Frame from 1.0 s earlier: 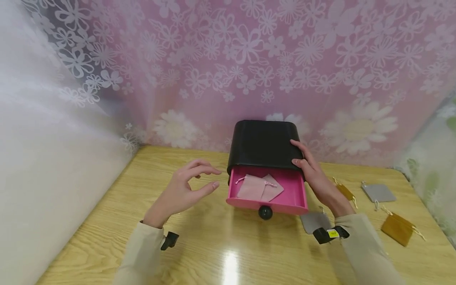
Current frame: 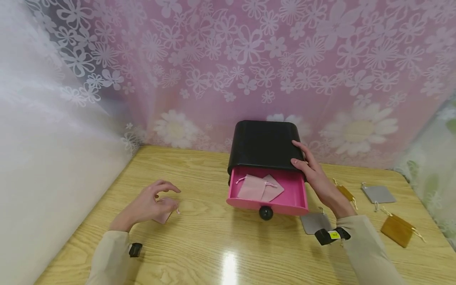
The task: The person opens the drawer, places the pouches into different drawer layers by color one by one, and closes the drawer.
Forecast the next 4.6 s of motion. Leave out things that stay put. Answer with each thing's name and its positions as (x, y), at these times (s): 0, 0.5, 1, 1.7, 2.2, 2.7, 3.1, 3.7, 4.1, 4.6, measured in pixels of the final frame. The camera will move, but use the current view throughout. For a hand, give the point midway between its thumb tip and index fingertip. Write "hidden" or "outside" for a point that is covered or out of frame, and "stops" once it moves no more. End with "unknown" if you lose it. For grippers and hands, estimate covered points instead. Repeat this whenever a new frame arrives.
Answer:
pink drawstring pouch: (164, 215) (164, 215) (165, 210) (166, 209) (166, 209) (173, 202) (185, 192) (202, 183) (215, 181) (229, 179)
left hand: (184, 199) (174, 207) (174, 209) (175, 206) (175, 206) (180, 199) (189, 192) (204, 183) (217, 181) (231, 180)

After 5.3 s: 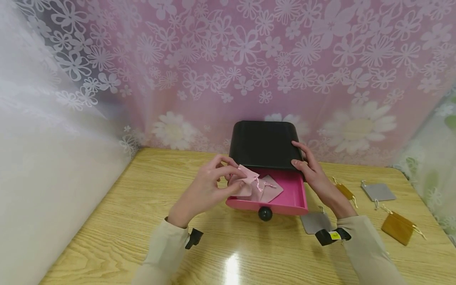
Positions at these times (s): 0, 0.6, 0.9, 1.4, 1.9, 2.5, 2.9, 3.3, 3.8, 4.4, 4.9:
pink drawstring pouch: (244, 181) (255, 184) stops
pink drawer with black knob: (267, 196) (267, 196) (267, 196) (267, 196) (267, 196) (267, 196) (267, 195) (267, 195) (267, 193) (267, 188) (267, 185)
left hand: (247, 183) (257, 185) (260, 186) (263, 186) (260, 195) (266, 216) (267, 218) (270, 218) (268, 214) (270, 205) (270, 200)

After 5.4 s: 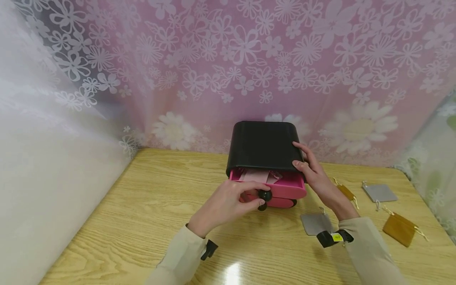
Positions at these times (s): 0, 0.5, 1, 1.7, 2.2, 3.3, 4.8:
left hand: (271, 196) (271, 191) (271, 187) (271, 184) (271, 184) (246, 168) (246, 141)
right hand: (299, 151) (299, 151) (299, 151) (299, 151) (299, 151) (311, 160) (287, 200)

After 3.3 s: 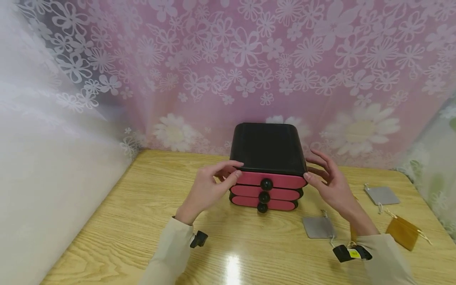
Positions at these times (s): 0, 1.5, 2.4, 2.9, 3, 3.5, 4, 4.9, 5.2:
left hand: (246, 170) (247, 143) (248, 141) stops
right hand: (312, 162) (288, 202) (270, 201) (269, 200) (269, 200) (269, 201) (269, 204) (269, 212) (268, 216)

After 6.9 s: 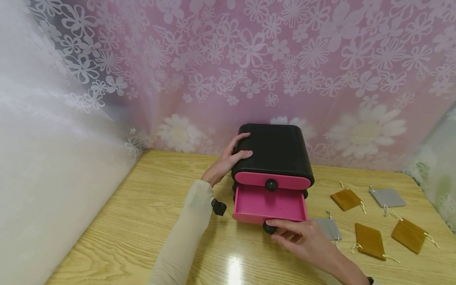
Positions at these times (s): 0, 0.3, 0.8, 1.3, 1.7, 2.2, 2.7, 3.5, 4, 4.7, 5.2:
right hand: (275, 233) (274, 236) (274, 240) (284, 242) (301, 244) (317, 239) (330, 233) (343, 229) (353, 227) (366, 230) (366, 235)

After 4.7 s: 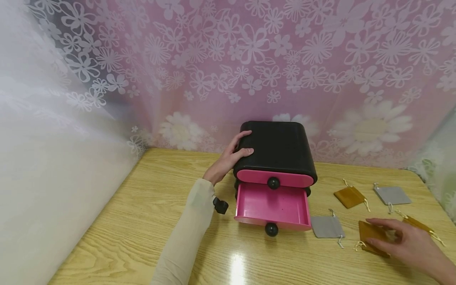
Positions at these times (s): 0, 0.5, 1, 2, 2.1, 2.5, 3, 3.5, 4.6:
golden brown drawstring pouch: (374, 238) (374, 238) (374, 239) (369, 232) (367, 230) (361, 223) (353, 219) (343, 214) (317, 206)
right hand: (370, 229) (370, 233) (371, 235) (367, 226) (367, 224) (362, 217) (356, 216) (348, 213) (322, 206)

